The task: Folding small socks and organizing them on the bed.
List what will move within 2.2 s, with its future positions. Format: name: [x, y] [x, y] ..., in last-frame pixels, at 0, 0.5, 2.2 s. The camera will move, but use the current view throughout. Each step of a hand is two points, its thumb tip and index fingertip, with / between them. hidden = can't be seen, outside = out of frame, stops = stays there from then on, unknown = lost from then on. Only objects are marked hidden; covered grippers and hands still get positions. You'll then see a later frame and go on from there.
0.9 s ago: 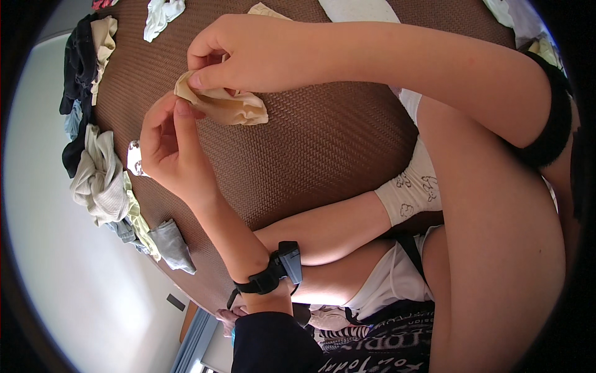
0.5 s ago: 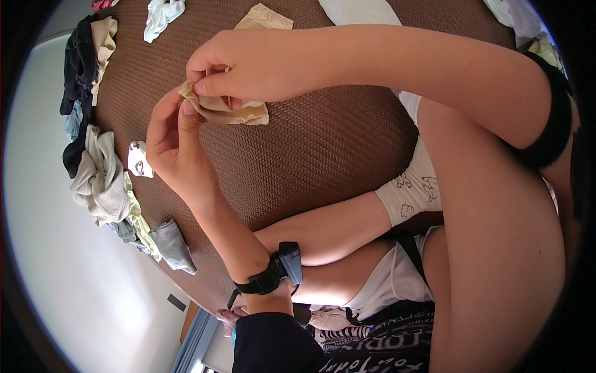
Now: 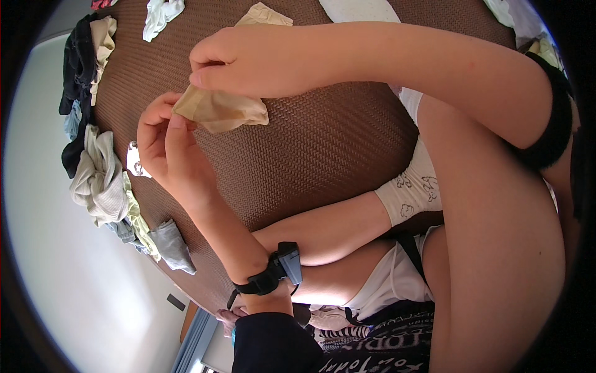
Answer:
beige sock: [220, 109] [194, 105] [259, 127]
left hand: [175, 110]/[170, 104] [154, 121]/[146, 109] [184, 131]/[187, 98]
right hand: [194, 81]/[216, 87] [171, 77]/[173, 78] [176, 131]/[177, 116]

